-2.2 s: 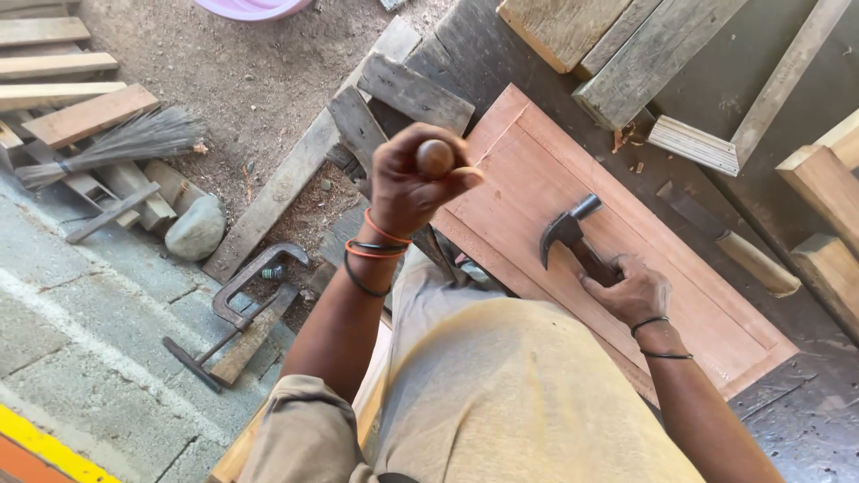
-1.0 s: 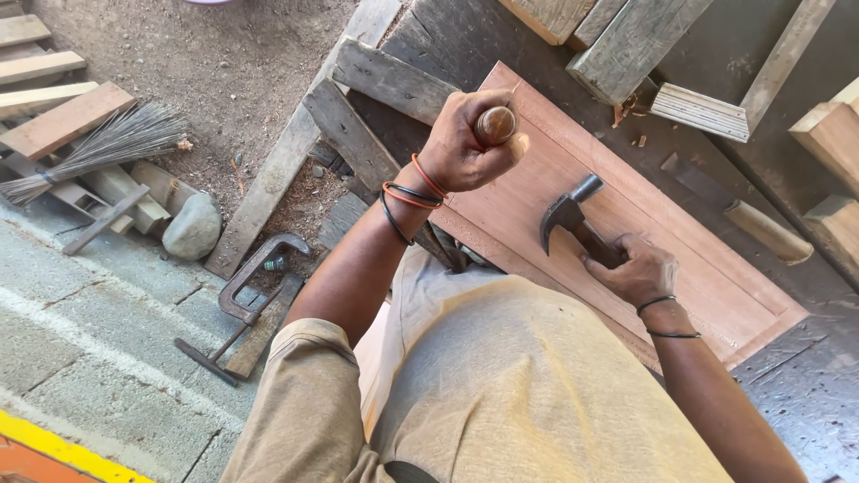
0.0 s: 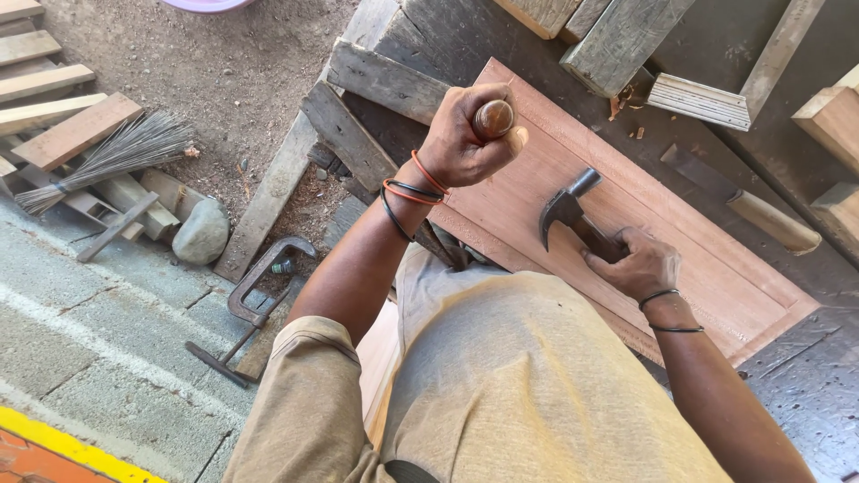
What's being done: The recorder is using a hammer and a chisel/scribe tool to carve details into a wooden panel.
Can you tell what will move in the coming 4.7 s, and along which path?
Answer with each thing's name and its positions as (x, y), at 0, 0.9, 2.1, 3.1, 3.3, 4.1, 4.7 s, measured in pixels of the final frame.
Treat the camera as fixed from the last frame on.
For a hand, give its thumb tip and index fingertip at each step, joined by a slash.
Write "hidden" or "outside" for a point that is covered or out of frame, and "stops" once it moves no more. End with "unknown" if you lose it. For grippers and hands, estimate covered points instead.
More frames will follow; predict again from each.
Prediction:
claw hammer with wooden handle: (582, 227) (583, 228) (585, 229) (586, 228) (586, 228) (586, 227) (575, 160)
right hand: (587, 257)/(611, 250) (586, 257)/(613, 252) (587, 258)/(614, 254) (588, 258)/(616, 252) (588, 258)/(617, 253) (589, 258)/(616, 254) (575, 223)/(611, 198)

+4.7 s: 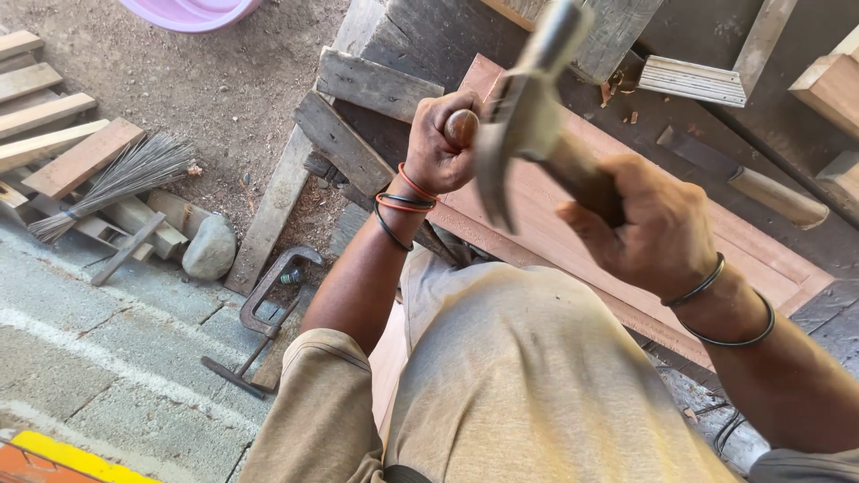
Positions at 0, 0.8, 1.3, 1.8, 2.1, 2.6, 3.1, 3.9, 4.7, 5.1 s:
claw hammer with wooden handle: (553, 148) (526, 145) (551, 201) (502, 186) (509, 184) (553, 198) (566, 207) (543, 214) (561, 231) (559, 232)
narrow chisel with round reddish-brown handle: (460, 129) (458, 130) (386, 225) (391, 236) (395, 232) (401, 221) (395, 244) (400, 230) (364, 185) (376, 181)
left hand: (494, 135)/(476, 134) (495, 137)/(487, 129) (444, 208)/(422, 203) (443, 211)/(424, 179) (443, 210)/(426, 188) (457, 195)/(443, 154) (455, 218)/(436, 173) (441, 216)/(436, 190) (399, 169)/(389, 179) (415, 171)/(402, 177)
right hand: (559, 210)/(593, 182) (541, 207)/(578, 185) (556, 236)/(567, 202) (516, 208)/(524, 184) (517, 208)/(523, 184) (565, 223)/(575, 200) (572, 229)/(586, 200) (663, 193)/(688, 180) (577, 251)/(596, 228) (577, 251)/(598, 230)

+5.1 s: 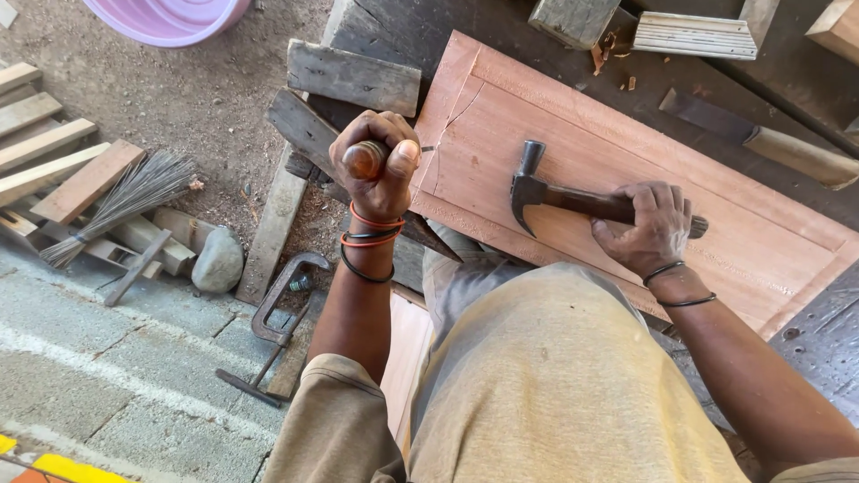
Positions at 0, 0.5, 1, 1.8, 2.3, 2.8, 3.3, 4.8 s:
claw hammer with wooden handle: (577, 200) (578, 202) (579, 202) (580, 205) (524, 194) (509, 189) (524, 173) (525, 177)
narrow chisel with round reddish-brown handle: (370, 158) (374, 162) (375, 161) (399, 163) (397, 158) (395, 154) (393, 150) (405, 152)
left hand: (409, 142)/(398, 152) (418, 144)/(405, 152) (419, 145)/(405, 153) (444, 150)/(429, 159) (456, 141)/(450, 137) (476, 154)/(461, 150) (434, 138)/(436, 128) (463, 148)/(446, 135)
right hand: (598, 220)/(620, 195) (598, 223)/(620, 197) (597, 222)/(619, 195) (597, 231)/(624, 205) (566, 246)/(586, 180) (554, 245)/(567, 173) (560, 243)/(583, 166) (560, 248)/(578, 175)

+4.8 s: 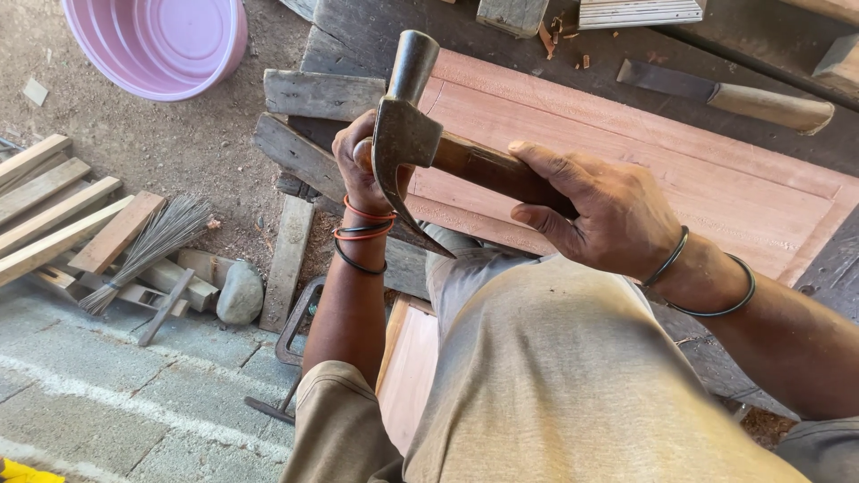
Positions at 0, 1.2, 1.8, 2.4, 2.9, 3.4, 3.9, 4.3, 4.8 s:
claw hammer with wooden handle: (463, 156) (457, 150) (453, 155) (449, 156) (444, 159) (444, 164) (476, 161) (456, 159) (474, 173)
narrow chisel with round reddish-brown handle: (365, 154) (363, 151) (365, 144) hidden hidden hidden (315, 190) (304, 207) (287, 190)
left hand: (418, 142)/(403, 133) (408, 137)/(401, 129) (415, 135)/(401, 125) (416, 131)/(400, 133) (415, 146)/(409, 138) (413, 145)/(405, 139) (346, 163)/(332, 178) (331, 186)/(319, 196) (323, 158)/(314, 169)
right hand: (516, 221)/(519, 147) (512, 216)/(515, 142) (506, 221)/(510, 150) (505, 223)/(507, 149) (501, 222)/(503, 149) (503, 229)/(504, 151) (505, 186)/(517, 181) (484, 181)/(495, 171) (502, 194)/(511, 182)

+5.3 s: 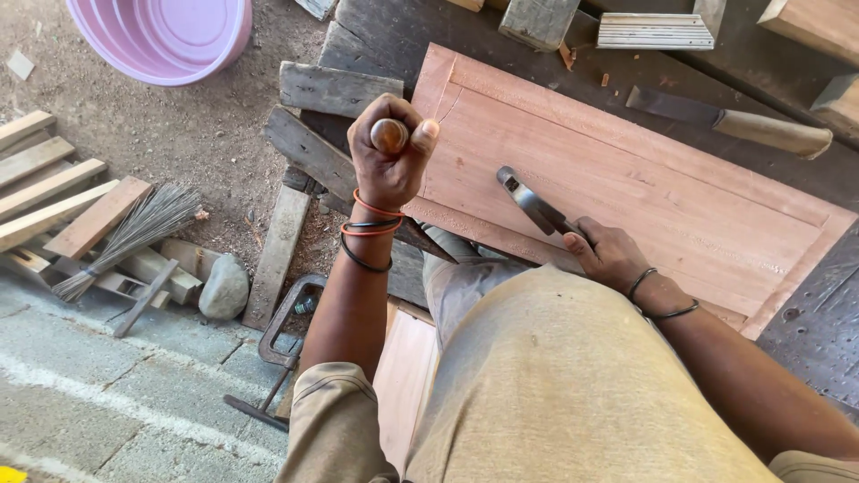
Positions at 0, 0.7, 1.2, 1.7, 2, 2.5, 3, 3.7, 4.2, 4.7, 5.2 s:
claw hammer with wooden handle: (553, 217) (554, 211) (554, 213) (554, 213) (553, 216) (466, 173) (494, 160) (490, 158) (488, 159) (482, 164) (474, 178)
left hand: (434, 123)/(418, 136) (433, 128)/(413, 139) (435, 131)/(417, 140) (433, 131)/(415, 141) (439, 134)/(419, 145) (459, 148)/(442, 146) (452, 139)/(435, 134) (445, 126)/(434, 105) (447, 132)/(434, 108) (436, 150)/(426, 125) (455, 138)/(441, 142)
right hand: (565, 236)/(577, 241) (567, 233)/(576, 240) (567, 234)/(576, 242) (566, 234)/(577, 242) (565, 235)/(574, 243) (515, 223)/(545, 181) (529, 222)/(555, 180) (526, 222)/(553, 180) (527, 226)/(551, 182) (527, 227)/(552, 182) (521, 237)/(547, 184)

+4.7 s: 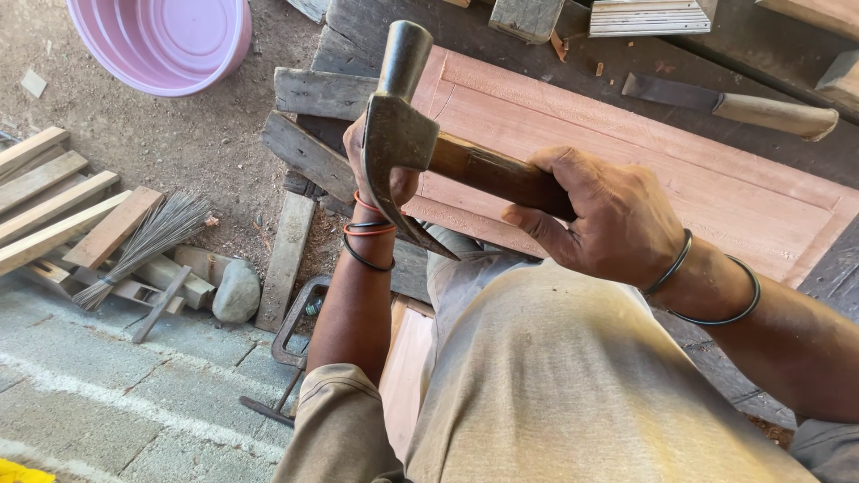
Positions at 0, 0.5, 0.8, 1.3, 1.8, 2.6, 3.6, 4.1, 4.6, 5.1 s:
claw hammer with wooden handle: (459, 158) (451, 174) (462, 167) (475, 159) (479, 162) (478, 172) (483, 169) (483, 169) (484, 169) (475, 181)
left hand: (416, 148)/(407, 123) (437, 134)/(424, 138) (457, 140)/(440, 150) (440, 143)/(421, 136) (446, 145)/(425, 136) (396, 126)/(411, 130) (443, 149)/(429, 133) (442, 156)/(427, 140) (439, 155)/(425, 139) (433, 161)/(417, 158)
right hand: (508, 219)/(532, 172) (502, 230)/(525, 175) (511, 221)/(533, 173) (522, 218)/(544, 174) (524, 223)/(547, 178) (522, 229)/(547, 177) (521, 226)/(542, 182) (521, 227)/(543, 182) (524, 226)/(545, 183) (515, 236)/(540, 185)

